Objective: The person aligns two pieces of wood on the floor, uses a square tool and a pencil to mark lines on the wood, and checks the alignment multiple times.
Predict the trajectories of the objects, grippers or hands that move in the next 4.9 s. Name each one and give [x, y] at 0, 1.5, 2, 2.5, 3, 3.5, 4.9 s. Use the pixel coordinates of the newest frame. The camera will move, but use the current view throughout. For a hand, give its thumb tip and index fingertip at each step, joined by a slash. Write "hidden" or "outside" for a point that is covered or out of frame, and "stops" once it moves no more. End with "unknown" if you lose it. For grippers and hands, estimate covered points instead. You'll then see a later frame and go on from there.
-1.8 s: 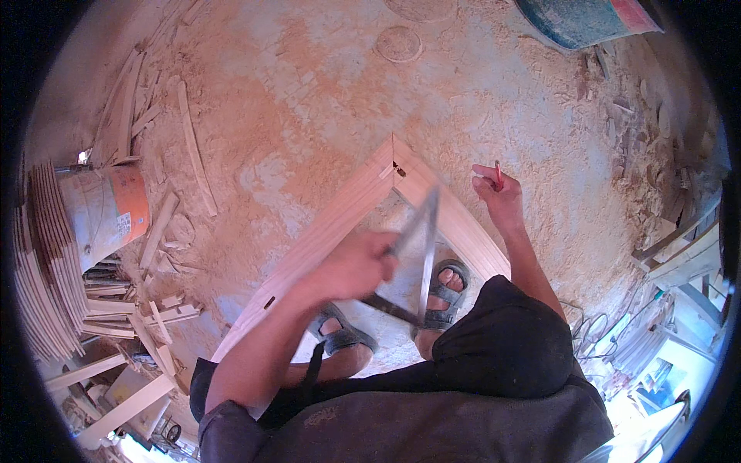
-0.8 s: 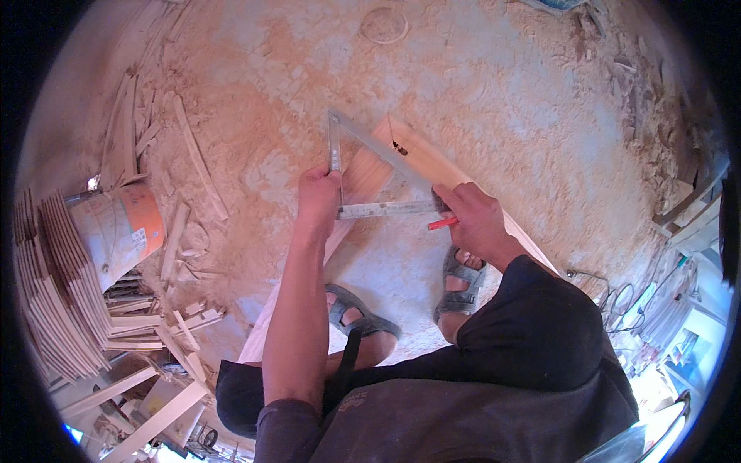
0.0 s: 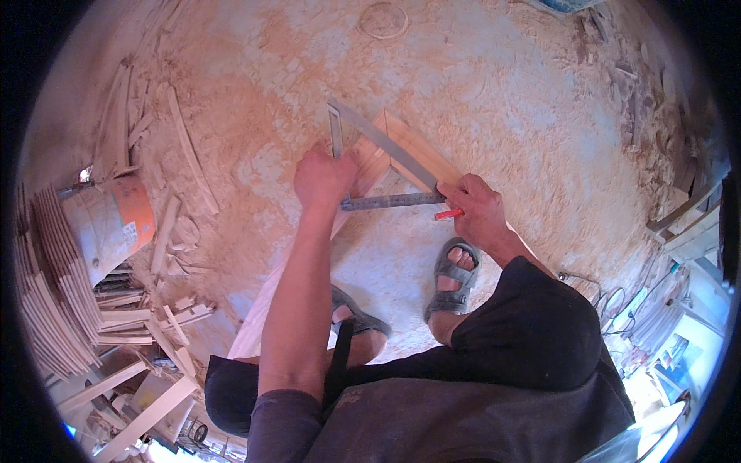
red carpenter's pencil: [449, 214] [457, 219] [457, 219] [459, 215] [482, 142] [429, 140] [417, 149]
left hand: [350, 149]/[329, 157] [361, 134]/[353, 137] stops
right hand: [455, 204]/[440, 187] [456, 206]/[444, 189] [456, 206]/[445, 191] [454, 202]/[446, 189] [474, 122]/[456, 147] [400, 137]/[402, 138] [392, 143]/[398, 145]

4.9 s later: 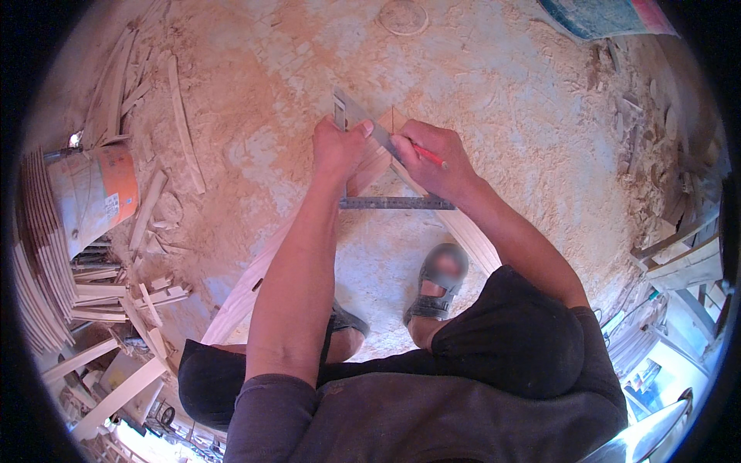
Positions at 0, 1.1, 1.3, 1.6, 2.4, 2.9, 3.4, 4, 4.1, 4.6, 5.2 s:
red carpenter's pencil: [423, 152] [433, 205] [432, 207] [434, 210] [450, 185] [438, 168] [431, 169] [438, 162] [438, 162] [426, 160] [436, 165]
right hand: [398, 142]/[404, 145] [425, 223]/[421, 201] [425, 225]/[422, 204] [427, 225]/[423, 206] [433, 186]/[431, 161] [420, 169]/[415, 152] [411, 167]/[405, 152] [423, 160]/[416, 150] [421, 158]/[416, 148] [406, 157]/[399, 145] [419, 161]/[412, 154]

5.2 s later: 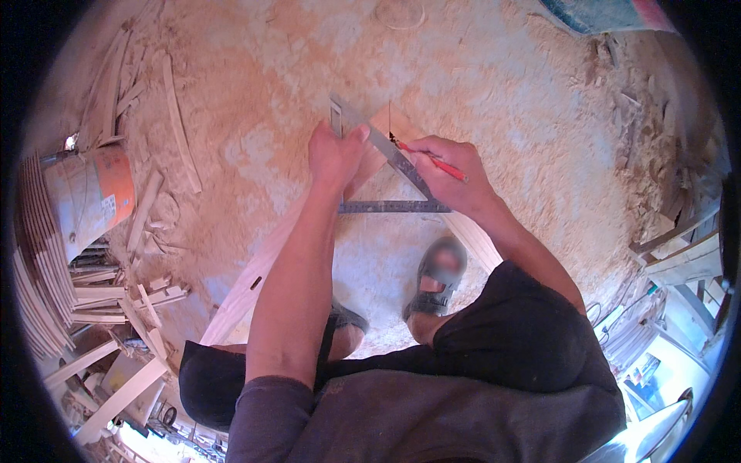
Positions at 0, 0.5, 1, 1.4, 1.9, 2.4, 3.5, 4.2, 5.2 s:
metal triangle square: [374, 172] [374, 172] [372, 172] [374, 170] [375, 169] [375, 169] [378, 171] [379, 170] [288, 166]
red carpenter's pencil: [433, 161] [417, 153] [449, 176] [429, 190] [430, 196] [432, 196] [430, 145] [423, 153] [474, 217]
left hand: [361, 129]/[341, 128] [363, 128]/[347, 131] [364, 128]/[349, 129] [363, 124]/[349, 129] [365, 121]/[346, 130] [365, 123]/[343, 131] [367, 124]/[346, 129] [367, 122]/[345, 127] [267, 113]/[262, 127]
right hand: [415, 157]/[409, 150] [400, 150]/[394, 141] [435, 166]/[429, 154] [417, 189]/[416, 171] [420, 198]/[417, 185] [422, 197]/[419, 184] [411, 144]/[402, 129] [406, 148]/[396, 136] [451, 225]/[469, 195]

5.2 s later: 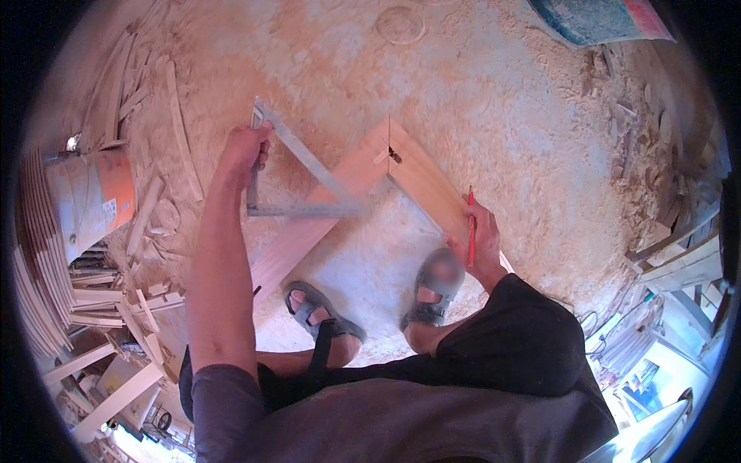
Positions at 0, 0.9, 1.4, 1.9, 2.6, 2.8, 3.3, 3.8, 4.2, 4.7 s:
metal triangle square: [289, 176] [264, 151] stops
red carpenter's pencil: [471, 229] [468, 227] [464, 238] [464, 239] [462, 239] [460, 243] [459, 237] [460, 237] [462, 234] [486, 361]
left hand: [270, 123]/[266, 137] [376, 197]/[345, 151] [377, 190]/[353, 163] [377, 192]/[355, 164] [375, 194]/[354, 167] [375, 193]/[352, 166] [375, 195]/[354, 167] [376, 194]/[353, 166] [353, 239]/[321, 197] outside/[323, 448]
right hand: [449, 236]/[467, 207] [446, 241]/[463, 217] [446, 244]/[459, 220] [448, 243]/[461, 222] [447, 241]/[460, 223] [445, 243]/[459, 222] [433, 245]/[459, 220] [442, 246]/[457, 219] [451, 238]/[461, 211] [479, 369]/[473, 361]

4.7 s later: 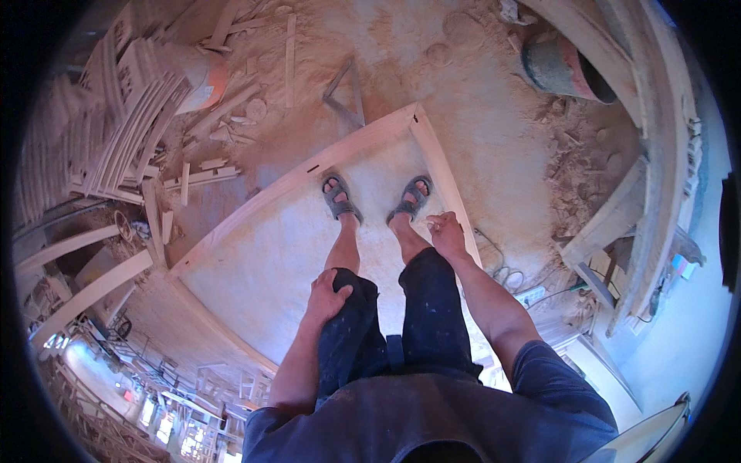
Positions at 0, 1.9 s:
left hand: [348, 289]/[332, 271] [388, 405]/[387, 398]

